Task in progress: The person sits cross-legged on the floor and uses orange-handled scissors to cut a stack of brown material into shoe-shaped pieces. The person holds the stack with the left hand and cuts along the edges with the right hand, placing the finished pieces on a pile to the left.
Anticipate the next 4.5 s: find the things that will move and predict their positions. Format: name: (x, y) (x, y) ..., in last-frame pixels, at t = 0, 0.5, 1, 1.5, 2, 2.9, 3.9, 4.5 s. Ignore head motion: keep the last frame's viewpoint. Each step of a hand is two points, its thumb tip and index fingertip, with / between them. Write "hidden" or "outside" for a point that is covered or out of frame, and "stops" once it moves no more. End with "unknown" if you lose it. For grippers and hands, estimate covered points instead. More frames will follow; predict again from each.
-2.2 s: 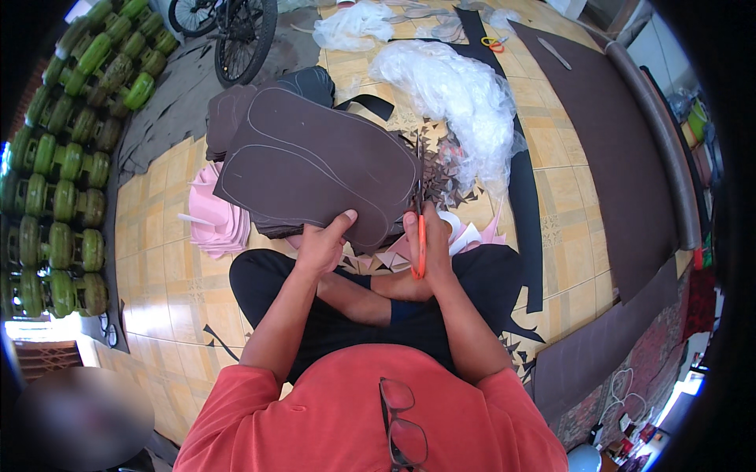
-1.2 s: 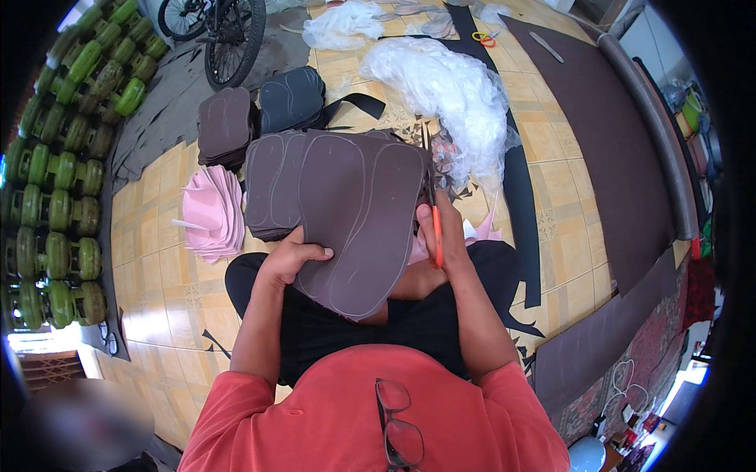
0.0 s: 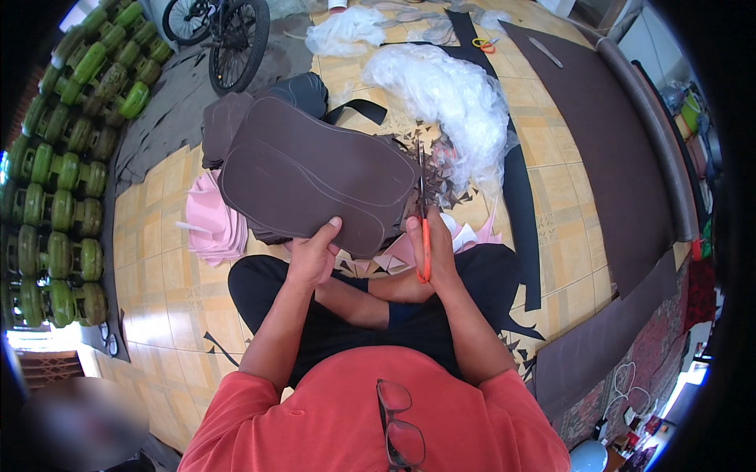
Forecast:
brown sheet with two sole outlines: (319, 177) (318, 170) (324, 181) (361, 228) (315, 212) (280, 178) stops
brown sheet with two sole outlines: (355, 168) (355, 168) (355, 168) (355, 168) (355, 168) (382, 176) (315, 167) (299, 168)
left hand: (335, 220)/(328, 199) (324, 212)/(320, 191) (316, 223)/(315, 200) (328, 255)/(335, 226) (288, 228)/(294, 208) (358, 224)/(335, 202) (340, 213)/(331, 190) (327, 209)/(325, 188)
right hand: (413, 218)/(420, 214) (416, 228)/(411, 234) (418, 220)/(423, 230) (419, 212)/(429, 218) (426, 222)/(433, 239) (426, 220)/(423, 235) (410, 224)/(417, 232) (414, 226)/(415, 235)

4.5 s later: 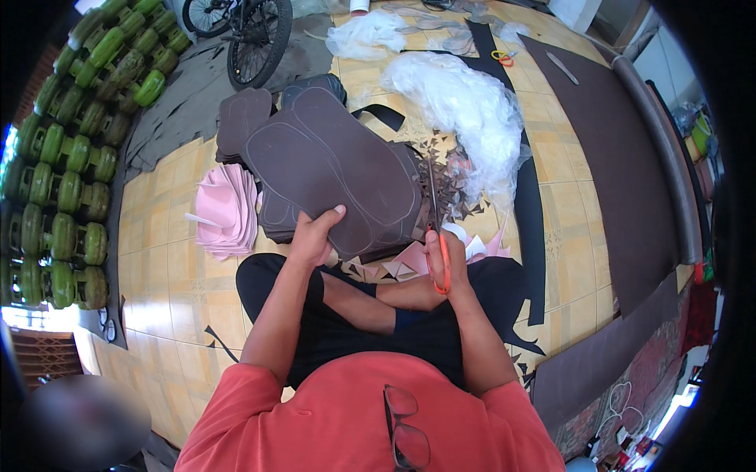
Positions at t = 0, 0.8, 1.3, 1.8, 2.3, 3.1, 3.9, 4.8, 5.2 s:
orange-handled scissors: (438, 229) (449, 223) (472, 218) (442, 227) (437, 229) (430, 226) (457, 228) (459, 224) (453, 227)
brown sheet with two sole outlines: (331, 171) (370, 230) (360, 219) (335, 176) (340, 181) (353, 227) (296, 180) stops
narrow brown piece with one sole outline: hidden hidden hidden hidden hidden hidden (364, 198) (391, 174) (381, 170)
left hand: (342, 212)/(341, 191) (335, 260)/(345, 228) (316, 229)/(342, 224) (340, 216)/(335, 196) (338, 220)/(334, 200) (322, 245)/(327, 221) (271, 198)/(264, 186) (382, 205)/(374, 194) (387, 182)/(380, 160)
right hand: (427, 234)/(427, 243) (438, 226)/(442, 237) (446, 225)/(451, 225) (428, 234)/(428, 238) (430, 231)/(429, 238) (420, 230)/(430, 236) (452, 233)/(446, 252) (455, 224)/(445, 243) (445, 231)/(437, 246)

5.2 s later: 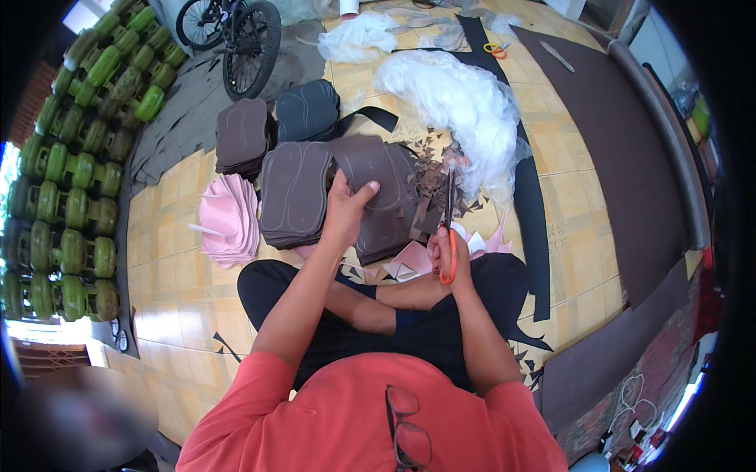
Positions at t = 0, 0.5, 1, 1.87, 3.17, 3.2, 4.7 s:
orange-handled scissors: (449, 224) (420, 232) (435, 231) (435, 224) (425, 246) (425, 244) (429, 226)
narrow brown piece with one sole outline: (367, 171) (360, 180) (357, 171) (373, 233) (329, 184) (329, 180) (364, 216)
left hand: (377, 182)/(369, 162) (380, 191)/(352, 166) (386, 206)/(358, 166) (361, 213)/(363, 197) (356, 205)/(353, 194) (356, 205)/(353, 193) (360, 235)/(350, 192)
right hand: (441, 228)/(435, 244) (405, 237)/(417, 238) (426, 237)/(421, 246) (420, 228)/(432, 230) (411, 248)/(422, 246) (408, 249)/(422, 246) (417, 228)/(420, 231)

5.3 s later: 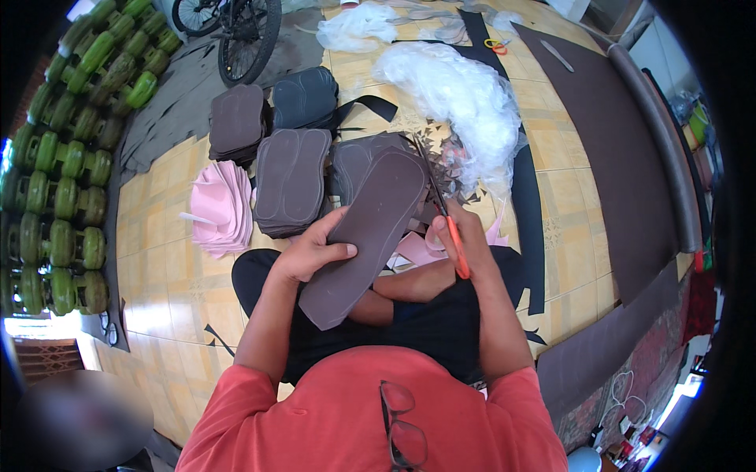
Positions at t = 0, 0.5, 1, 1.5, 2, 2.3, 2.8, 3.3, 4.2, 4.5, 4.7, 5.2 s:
orange-handled scissors: (445, 212) (462, 221) (455, 219) (453, 219) (453, 218) (456, 216) (448, 220) (437, 217) (450, 215) (451, 217) (461, 216) (455, 217)
narrow brown piece with one sole outline: (369, 236) (303, 181) (277, 174) stops
brown sheet with two sole outlines: hidden (375, 188) (375, 188) (375, 188) (376, 185) (384, 182) (351, 143) (328, 151) (364, 218) (360, 226) (348, 228) (344, 188)
left hand: (356, 249)/(362, 209) (301, 187)/(295, 164) (266, 200)/(259, 195) (329, 196)/(316, 182) (381, 229)/(352, 207) (372, 202)/(360, 193) (352, 194)/(338, 163) (339, 207)/(325, 177) (316, 241)/(330, 206) (312, 245)/(328, 210) (300, 245)/(320, 212) (367, 251)/(366, 227)
right hand: (431, 218)/(445, 224) (458, 226)/(455, 248) (452, 224)/(450, 244) (447, 222)/(447, 241) (446, 221)/(446, 236) (448, 220)/(446, 235) (438, 226)/(442, 238) (425, 218)/(432, 219) (437, 217)/(444, 217) (435, 218)/(445, 225) (452, 220)/(449, 234) (426, 230)/(426, 224)

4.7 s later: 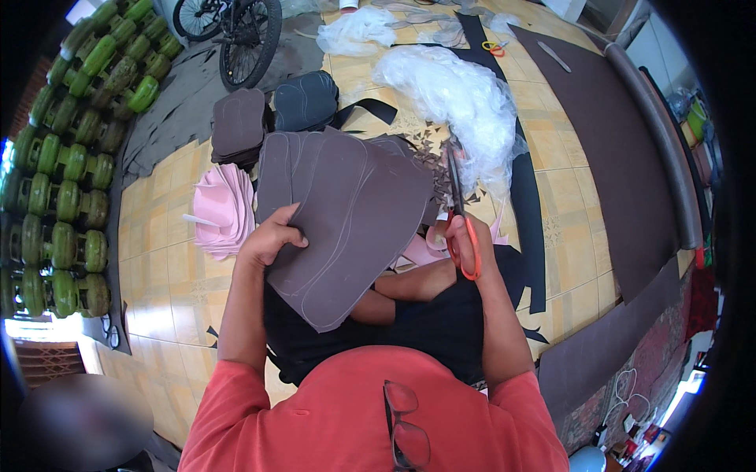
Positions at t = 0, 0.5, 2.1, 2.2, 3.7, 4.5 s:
brown sheet with two sole outlines: (348, 227) (344, 189) (361, 244) (358, 244) (286, 181) (286, 181)
brown sheet with two sole outlines: hidden hidden hidden hidden (373, 187) (379, 167)
left hand: (301, 245)/(321, 213) (368, 251)/(367, 227) (322, 257)/(332, 232) (318, 256)/(328, 231) (374, 227)/(347, 208) (353, 182)/(342, 173)
right hand: (451, 218)/(448, 232) (425, 228)/(425, 223) (433, 221)/(448, 227) (436, 224)/(449, 232) (448, 225)/(445, 243) (449, 221)/(446, 239)

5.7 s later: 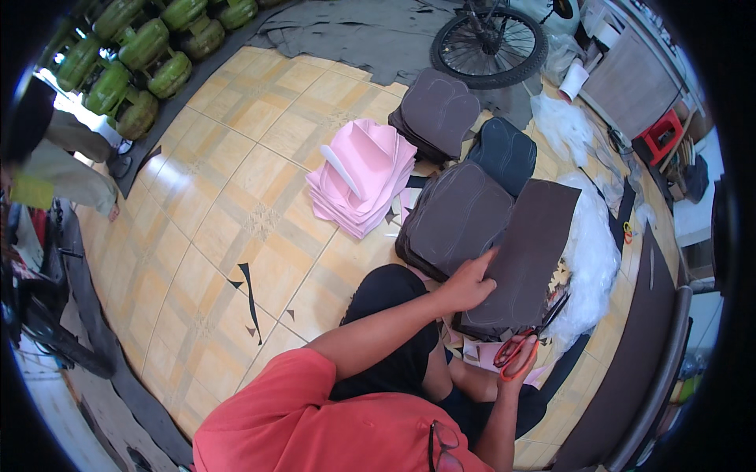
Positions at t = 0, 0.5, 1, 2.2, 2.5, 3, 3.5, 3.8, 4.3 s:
orange-handled scissors: (532, 335) (533, 333) (522, 336) (537, 353) (537, 354) (555, 350) (565, 350) (569, 350) (539, 346)
brown sheet with two sole outlines: (528, 250) (524, 254) (499, 221) (531, 234) (527, 246) (500, 315) (486, 309) (494, 305) (520, 260)
left hand: (495, 284)/(497, 247) (490, 284)/(493, 252) (472, 263)/(465, 239) (501, 287)/(509, 259) (486, 281)/(500, 253) (457, 317)/(481, 293) (447, 301)/(470, 280) (468, 315)/(464, 290) (498, 310)/(502, 285)
right hand: (536, 338)/(516, 342) (531, 334)/(512, 341) (517, 331)/(507, 342) (529, 351)/(526, 361) (529, 353)/(523, 363) (550, 348)/(549, 351) (557, 354)/(543, 362) (549, 348)/(548, 347) (532, 344)/(525, 340)

